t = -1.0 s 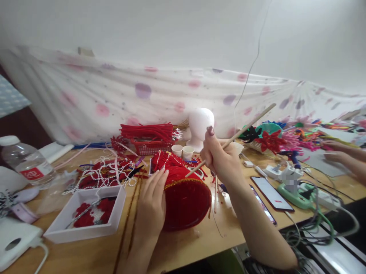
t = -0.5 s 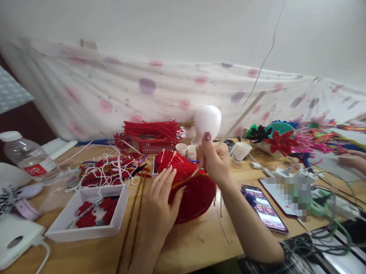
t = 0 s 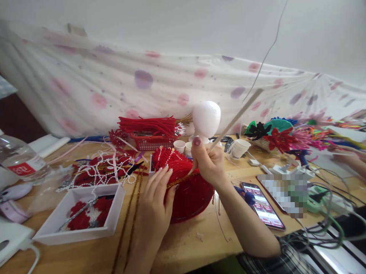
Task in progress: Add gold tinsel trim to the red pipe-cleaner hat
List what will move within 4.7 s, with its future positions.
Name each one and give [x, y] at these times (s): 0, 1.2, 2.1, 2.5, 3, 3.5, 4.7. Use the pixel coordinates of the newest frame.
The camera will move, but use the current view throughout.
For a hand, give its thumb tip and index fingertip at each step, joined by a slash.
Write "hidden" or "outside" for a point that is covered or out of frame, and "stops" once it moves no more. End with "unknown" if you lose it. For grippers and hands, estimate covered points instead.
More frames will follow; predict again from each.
long wooden stick: [225, 132] [226, 133] [239, 137] [242, 139] [243, 140] [243, 142] [245, 147]
left hand: [170, 186]/[173, 170] [169, 187]/[174, 169] [165, 187]/[174, 172] [164, 187]/[173, 173] [163, 188]/[172, 173] [163, 188]/[170, 173] [157, 188]/[165, 174]
right hand: [195, 139]/[197, 170] [193, 142]/[194, 172] [213, 133]/[207, 169] [218, 132]/[208, 167] [221, 134]/[209, 168] [221, 135]/[210, 168] [229, 135]/[215, 169]

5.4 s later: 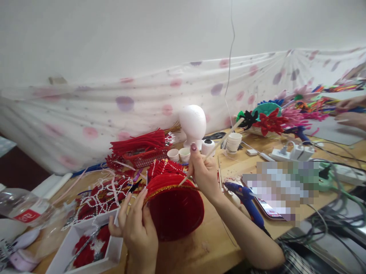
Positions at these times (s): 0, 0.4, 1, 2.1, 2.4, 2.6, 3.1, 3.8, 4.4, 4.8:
long wooden stick: [211, 151] [211, 152] [219, 152] [216, 159] [220, 160] [220, 161] [221, 162] [224, 165] [231, 168] [230, 167]
right hand: [192, 145]/[190, 177] [193, 146]/[193, 179] [197, 148]/[197, 180] [200, 148]/[200, 180] [203, 151]/[201, 182] [205, 151]/[204, 181] [206, 152]/[204, 182] [210, 155]/[206, 184] [216, 156]/[210, 185] [217, 157]/[210, 186]

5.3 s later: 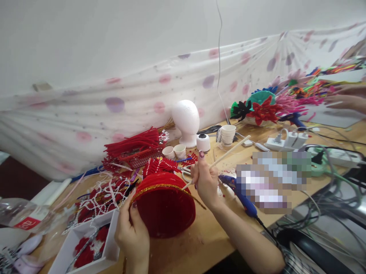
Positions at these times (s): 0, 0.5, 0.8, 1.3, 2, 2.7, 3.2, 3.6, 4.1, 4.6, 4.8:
long wooden stick: [216, 163] [217, 164] [217, 163] [214, 163] [222, 165] [222, 166] [220, 169] [219, 175] [219, 174] [217, 178] [216, 178]
right hand: [200, 154]/[198, 184] [200, 154]/[200, 183] [200, 154]/[199, 184] [200, 153]/[198, 182] [206, 156]/[202, 185] [205, 157]/[201, 187] [204, 160]/[199, 189] [205, 163]/[198, 190] [205, 162]/[197, 190] [208, 162]/[202, 192] [207, 162]/[203, 192]

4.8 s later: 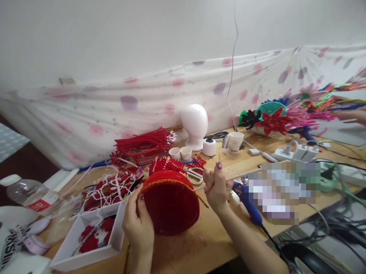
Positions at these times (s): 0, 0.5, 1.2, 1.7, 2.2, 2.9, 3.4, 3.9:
long wooden stick: [226, 180] [226, 179] [224, 179] [225, 179] [224, 177] [232, 165] [214, 228] [209, 230]
right hand: [218, 163]/[211, 192] [218, 163]/[212, 192] [217, 162]/[211, 191] [220, 162]/[209, 191] [219, 160]/[208, 189] [209, 159]/[210, 191] [202, 191]/[200, 184] [198, 194]/[195, 195]

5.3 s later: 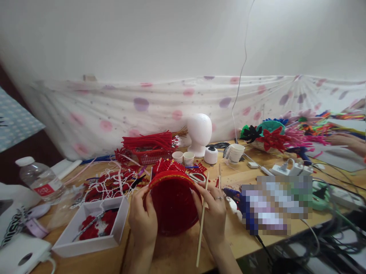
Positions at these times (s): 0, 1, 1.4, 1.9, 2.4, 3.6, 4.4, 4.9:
long wooden stick: [202, 221] [207, 223] [210, 219] [203, 214] [208, 218] [243, 216] [203, 211] [224, 222]
right hand: [197, 190]/[193, 183] [201, 192]/[195, 186] [198, 190]/[194, 187] [194, 186]/[188, 180] [197, 190]/[193, 187] [230, 184]/[225, 197] [190, 187]/[189, 180] [207, 176]/[205, 181]

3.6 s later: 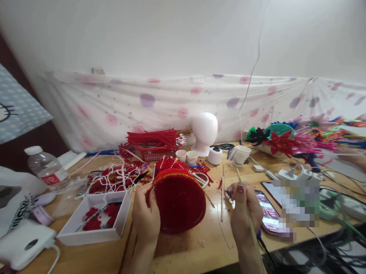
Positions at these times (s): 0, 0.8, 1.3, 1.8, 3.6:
red pipe-cleaner hat: [178, 200] [176, 201] [176, 201] [183, 199] [192, 205]
long wooden stick: [250, 221] [208, 212] [229, 225] [307, 243] [297, 260]
gold tinsel trim strand: [178, 174] [177, 176] [176, 175] [183, 170] [191, 173]
left hand: [152, 190]/[153, 185] [152, 190]/[152, 185] [152, 190]/[150, 184] [165, 192]/[151, 183] unknown
right hand: [238, 186]/[231, 199] [195, 186]/[194, 180] [213, 176]/[211, 182] [262, 181]/[250, 205] [306, 250]/[221, 187]

